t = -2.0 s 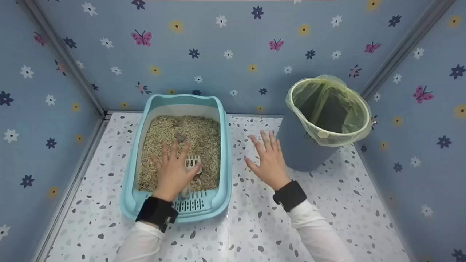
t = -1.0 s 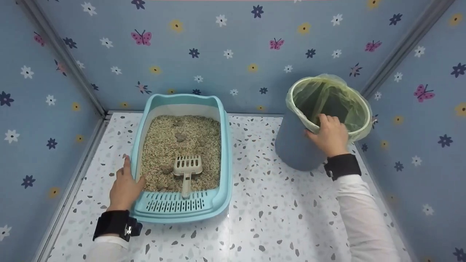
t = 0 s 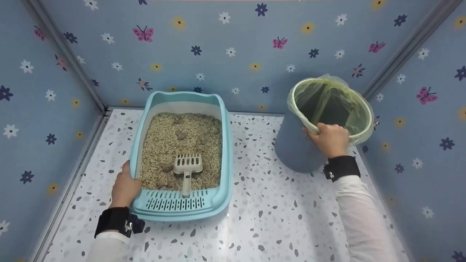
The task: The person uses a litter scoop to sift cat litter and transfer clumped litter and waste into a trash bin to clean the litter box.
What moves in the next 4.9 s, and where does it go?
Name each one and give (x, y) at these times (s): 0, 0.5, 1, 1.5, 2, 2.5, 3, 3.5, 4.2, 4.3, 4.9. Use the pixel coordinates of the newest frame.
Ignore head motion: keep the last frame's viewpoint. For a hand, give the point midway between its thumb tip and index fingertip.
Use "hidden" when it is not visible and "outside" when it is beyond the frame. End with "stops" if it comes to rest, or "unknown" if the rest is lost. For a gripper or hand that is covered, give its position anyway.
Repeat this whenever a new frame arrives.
blue trash bin with yellow liner: (322, 124) (317, 127) (314, 131) (311, 136) (308, 142) (306, 145) stops
left hand: (128, 166) (127, 166) (127, 165) (127, 165) (127, 166) (129, 163) (151, 156) (188, 167) (184, 174) (185, 175) (179, 173)
right hand: (307, 130) (303, 136) (299, 142) (295, 150) (293, 159) (290, 165) (289, 166) (287, 162) (286, 160) (285, 160) (275, 159)

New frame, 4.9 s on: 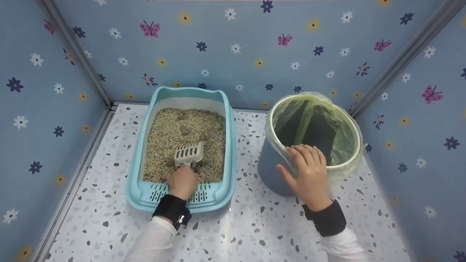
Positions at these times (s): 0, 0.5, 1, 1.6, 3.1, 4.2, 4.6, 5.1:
beige slotted litter scoop: (189, 156) (188, 144) (199, 146) (222, 165) (235, 178) (234, 183) (230, 181) (206, 172)
left hand: (183, 167) (181, 161) (187, 165) (209, 189) (215, 191) (203, 197) (195, 194) (176, 190)
right hand: (278, 154) (260, 155) (238, 156) (233, 146) (243, 158) (243, 164) (256, 151) (326, 127)

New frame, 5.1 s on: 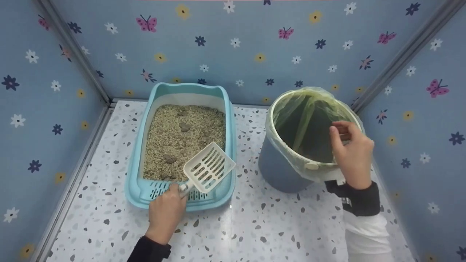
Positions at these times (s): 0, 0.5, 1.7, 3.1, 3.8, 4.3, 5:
beige slotted litter scoop: (206, 170) (188, 164) (166, 158) (153, 165) (155, 164) (159, 165) (168, 165)
left hand: (176, 188) (164, 183) (143, 171) (135, 144) (134, 157) (140, 160) (151, 163)
right hand: (328, 123) (352, 123) (354, 128) stops

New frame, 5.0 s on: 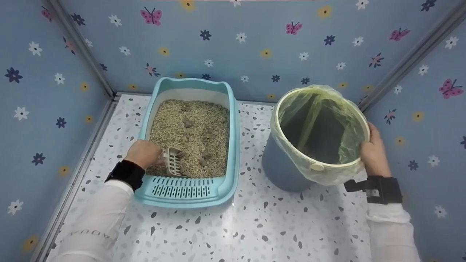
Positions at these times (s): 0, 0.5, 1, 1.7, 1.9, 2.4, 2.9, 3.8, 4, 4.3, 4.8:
beige slotted litter scoop: (171, 161) (187, 160) (193, 160) (197, 148) (196, 152) (197, 154) (201, 145) (201, 140) (202, 143) (202, 146) (199, 148)
left hand: (154, 159) (170, 159) (178, 161) (172, 153) (171, 157) (171, 162) (174, 156) (174, 153) (172, 154) (172, 155) (168, 154)

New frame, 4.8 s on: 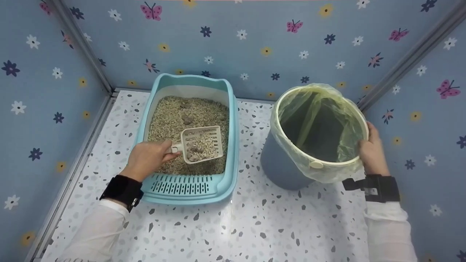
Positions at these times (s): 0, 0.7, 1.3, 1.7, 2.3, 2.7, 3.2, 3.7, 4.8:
beige slotted litter scoop: (199, 145) (194, 132) (192, 133) (188, 129) (185, 137) (186, 133) (189, 133) (196, 126) (270, 109)
left hand: (167, 150) (166, 146) (163, 146) (163, 140) (154, 145) (155, 145) (164, 143) (169, 138) (241, 114)

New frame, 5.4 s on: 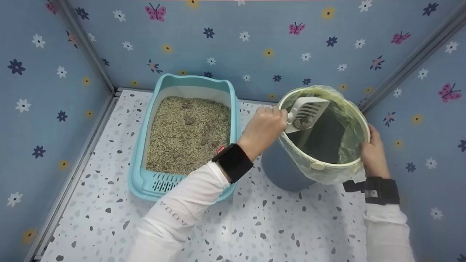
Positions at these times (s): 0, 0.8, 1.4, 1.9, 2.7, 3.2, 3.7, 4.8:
beige slotted litter scoop: (304, 114) (304, 116) (212, 107) (171, 135) (165, 150) (172, 148) (181, 145) (211, 154)
left hand: (274, 112) (258, 119) (183, 121) (147, 142) (145, 146) (152, 143) (162, 142) (192, 151)

